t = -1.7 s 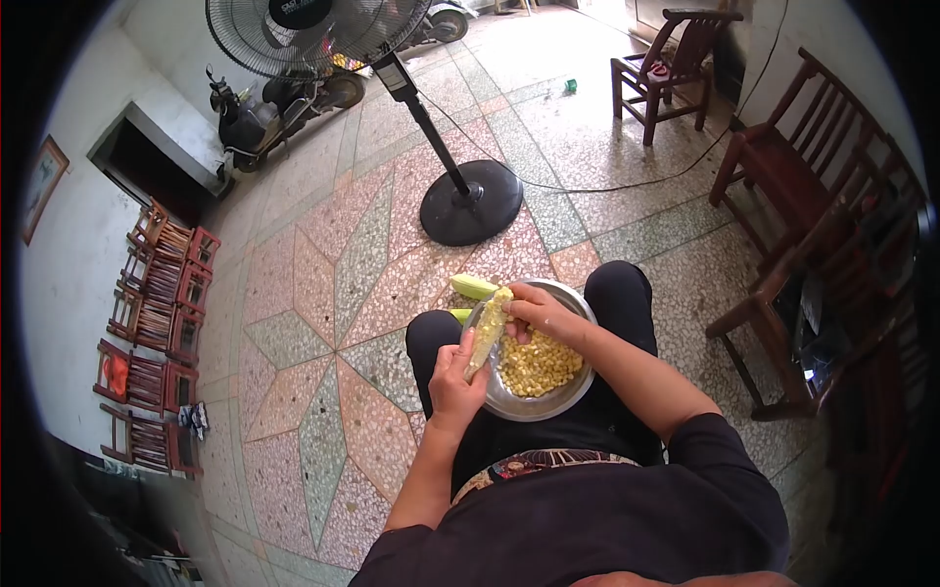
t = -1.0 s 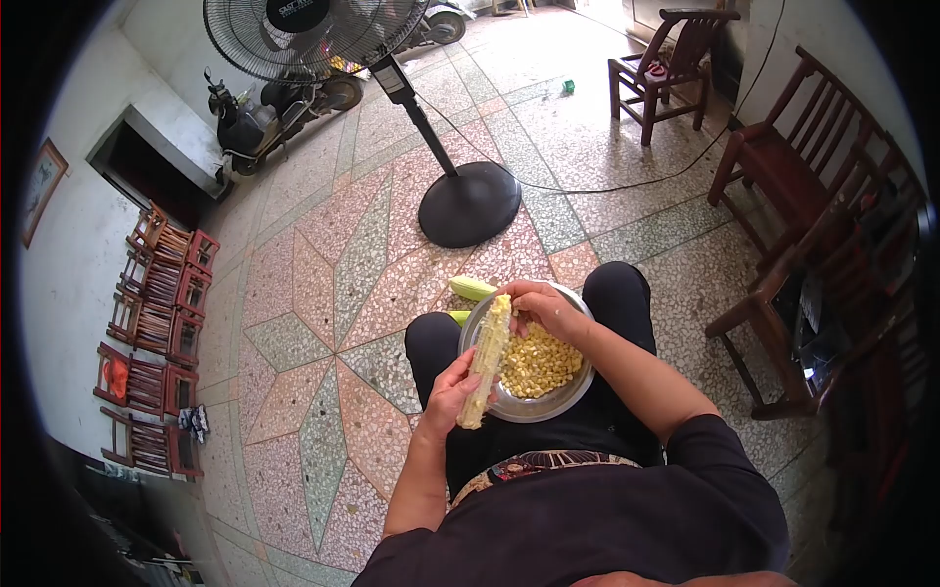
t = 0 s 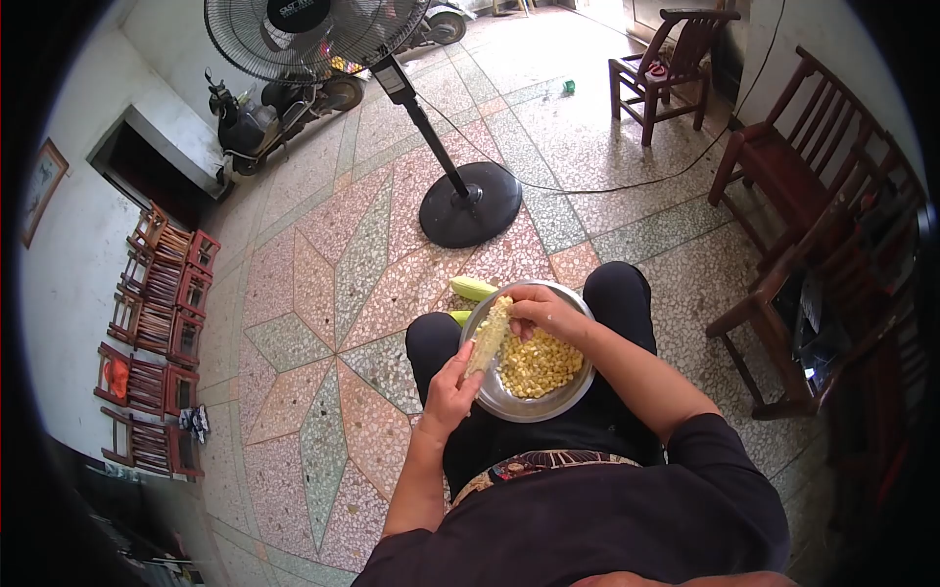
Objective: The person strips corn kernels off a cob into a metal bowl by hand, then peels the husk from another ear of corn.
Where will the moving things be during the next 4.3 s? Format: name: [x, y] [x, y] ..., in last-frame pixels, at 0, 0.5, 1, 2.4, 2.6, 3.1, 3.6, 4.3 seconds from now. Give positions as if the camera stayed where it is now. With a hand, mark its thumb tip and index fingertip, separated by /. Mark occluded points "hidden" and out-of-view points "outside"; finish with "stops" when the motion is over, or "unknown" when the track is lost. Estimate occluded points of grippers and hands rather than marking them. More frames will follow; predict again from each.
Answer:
partly stripped corn cob: [482, 355] [482, 370] [483, 370] [483, 354] [490, 353] [475, 345] [463, 332] [467, 327]
left hand: [479, 374]/[469, 344] [468, 378]/[490, 368] [474, 380]/[482, 355] [464, 359]/[497, 351] [471, 357]/[504, 361] [458, 348]/[486, 344] [458, 339]/[467, 331] [471, 338]/[466, 325]
right hand: [518, 313]/[495, 308] [522, 310]/[499, 314] [513, 307]/[502, 317] [504, 327]/[489, 323] [499, 325]/[489, 327] [508, 323]/[501, 320] [500, 338]/[497, 334] [504, 332]/[497, 337]

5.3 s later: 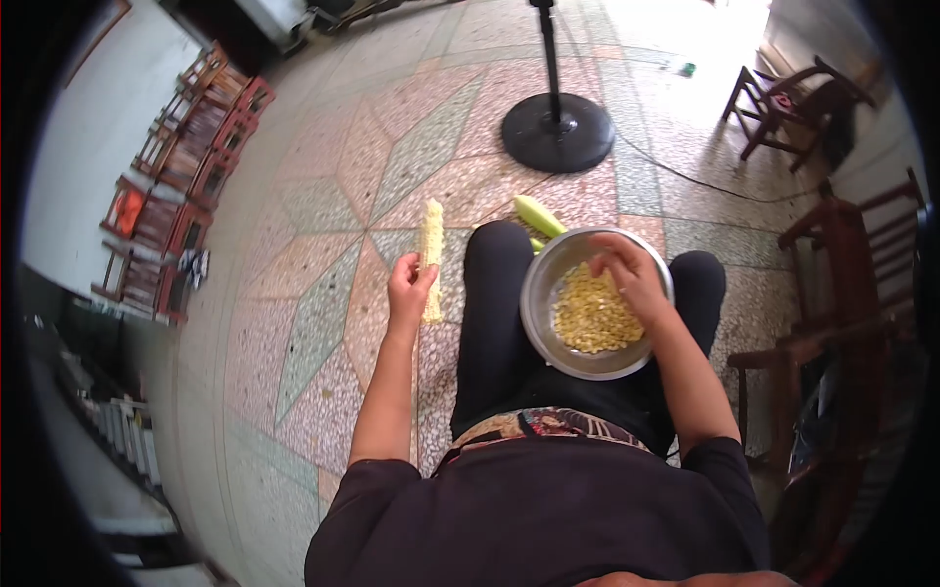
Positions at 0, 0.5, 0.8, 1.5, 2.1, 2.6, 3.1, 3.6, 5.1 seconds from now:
partly stripped corn cob: [430, 260] [464, 364] [469, 351] hidden hidden hidden [480, 347] stops
metal bowl of corn kernels: [596, 304] [596, 304] [596, 304] [588, 302] [596, 262] [609, 243] [599, 299] stops
left hand: [435, 267]/[424, 257] [463, 362]/[456, 363] [473, 365]/[470, 359] [456, 265]/[445, 241] [515, 318]/[509, 286] [504, 376]/[499, 376] [471, 408]/[472, 412] unknown
right hand: [605, 264]/[592, 240] [607, 267]/[602, 228] [618, 258]/[608, 228] [621, 253]/[610, 234] [640, 222]/[636, 210] [655, 245]/[654, 240] [638, 290]/[640, 290] [536, 266]/[532, 259] [514, 408]/[513, 403]

